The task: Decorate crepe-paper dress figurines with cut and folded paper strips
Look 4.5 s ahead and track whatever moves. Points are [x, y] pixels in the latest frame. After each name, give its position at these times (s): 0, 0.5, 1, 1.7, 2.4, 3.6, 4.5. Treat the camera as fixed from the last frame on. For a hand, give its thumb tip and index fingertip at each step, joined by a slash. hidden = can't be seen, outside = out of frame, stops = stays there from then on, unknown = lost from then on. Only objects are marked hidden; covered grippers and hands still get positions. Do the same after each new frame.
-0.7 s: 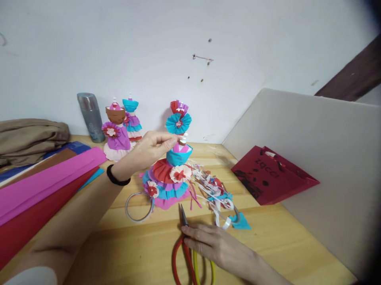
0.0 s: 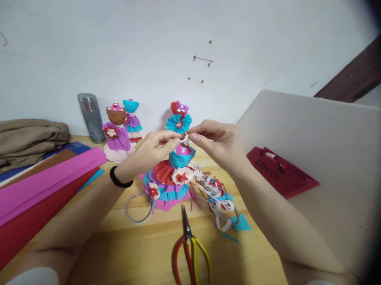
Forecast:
left hand: [183, 141]/[186, 144] [183, 148]/[185, 148] [181, 138]/[180, 144] [175, 139]/[174, 148] [176, 143]/[179, 145] [177, 140]/[177, 145] [176, 138]/[176, 144]
right hand: [187, 134]/[186, 137] [184, 134]/[184, 138] [181, 133]/[182, 137] [179, 132]/[178, 136] [181, 141]/[183, 142] [181, 145]/[182, 144] [183, 146]/[180, 146]

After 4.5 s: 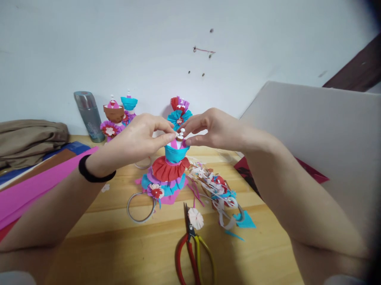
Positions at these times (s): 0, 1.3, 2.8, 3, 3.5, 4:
left hand: [176, 135]/[176, 142] [173, 149]/[177, 148] [172, 143]/[174, 149] [172, 143]/[173, 148] [174, 138]/[175, 141] [176, 141]/[170, 143]

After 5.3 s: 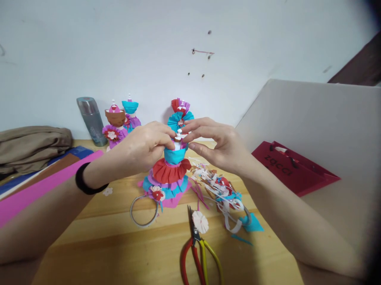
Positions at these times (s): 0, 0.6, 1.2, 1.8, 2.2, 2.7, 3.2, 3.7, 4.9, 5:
scissors with red and yellow handles: [197, 241] [197, 241] [197, 241] [197, 241] [197, 241] [197, 241] [197, 241] [197, 241] [200, 256] [199, 257]
paper dress figurine with turquoise bodice and red ruffle: [171, 170] [173, 170] [172, 169] [172, 170] [172, 170] [172, 170] [172, 169] [173, 169] [176, 174] [177, 175]
left hand: [162, 143]/[175, 154] [171, 145]/[172, 151] [171, 146]/[173, 151] [169, 146]/[172, 150] [169, 143]/[176, 139] [174, 138]/[180, 131] [182, 136]/[187, 128] [184, 138]/[187, 128] [188, 144]/[188, 145] [192, 146]/[189, 146]
right hand: [187, 145]/[182, 147] [183, 141]/[178, 140] [180, 146]/[182, 145] [183, 139]/[183, 142] [186, 144]/[184, 145] [180, 145]/[180, 143] [184, 144]/[181, 143] [191, 138]/[186, 138] [204, 260]/[190, 263] [205, 271]/[191, 270]

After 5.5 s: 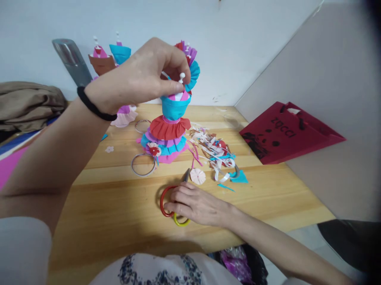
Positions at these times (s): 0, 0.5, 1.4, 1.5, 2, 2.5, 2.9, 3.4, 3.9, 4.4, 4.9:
scissors with red and yellow handles: [178, 199] [271, 145] hidden hidden [253, 1] [247, 10] [247, 6] [244, 6] outside [238, 6] [231, 9]
left hand: [186, 91]/[186, 92] [182, 88]/[185, 92] [185, 93]/[190, 97] [185, 92]/[190, 97] [184, 90]/[196, 81] [178, 99]/[176, 108] [179, 103]/[174, 110] [176, 102]/[174, 108] [172, 102]/[171, 106] stops
right hand: [176, 209]/[169, 209] [274, 146]/[281, 149] unknown

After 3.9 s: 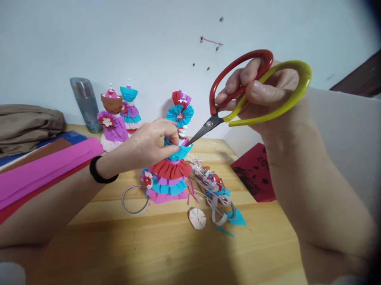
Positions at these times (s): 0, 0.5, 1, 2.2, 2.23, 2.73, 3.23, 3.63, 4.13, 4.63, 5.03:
scissors with red and yellow handles: [240, 101] [232, 104] [228, 103] [229, 104] [227, 104] [218, 100] [213, 96] [219, 95] [279, 108] [184, 250] [174, 244]
left hand: [175, 144]/[174, 148] [175, 144]/[173, 149] [174, 146]/[172, 151] [175, 147]/[173, 152] [175, 147]/[174, 152] [176, 146]/[175, 151] [175, 146]/[173, 150] [174, 146]/[170, 150] [180, 139]/[178, 144] [166, 270]/[151, 270] [160, 279]/[155, 269]
right hand: [249, 88]/[249, 87] [236, 91]/[237, 88] [230, 88]/[233, 90] [233, 87]/[236, 91] [232, 88]/[234, 92] [220, 85]/[223, 89] [202, 83]/[211, 87] [208, 77]/[223, 87] [296, 86]/[294, 77] [191, 258]/[187, 232] [176, 236]/[170, 225]

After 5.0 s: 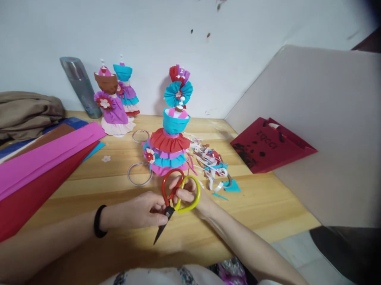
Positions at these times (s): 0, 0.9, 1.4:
scissors with red and yellow handles: [175, 203] [219, 184] [268, 140]
left hand: [164, 227]/[159, 221] [212, 197]/[206, 204] [172, 123]/[172, 140]
right hand: [176, 195]/[171, 190] [215, 215]/[193, 178] [283, 145]/[263, 138]

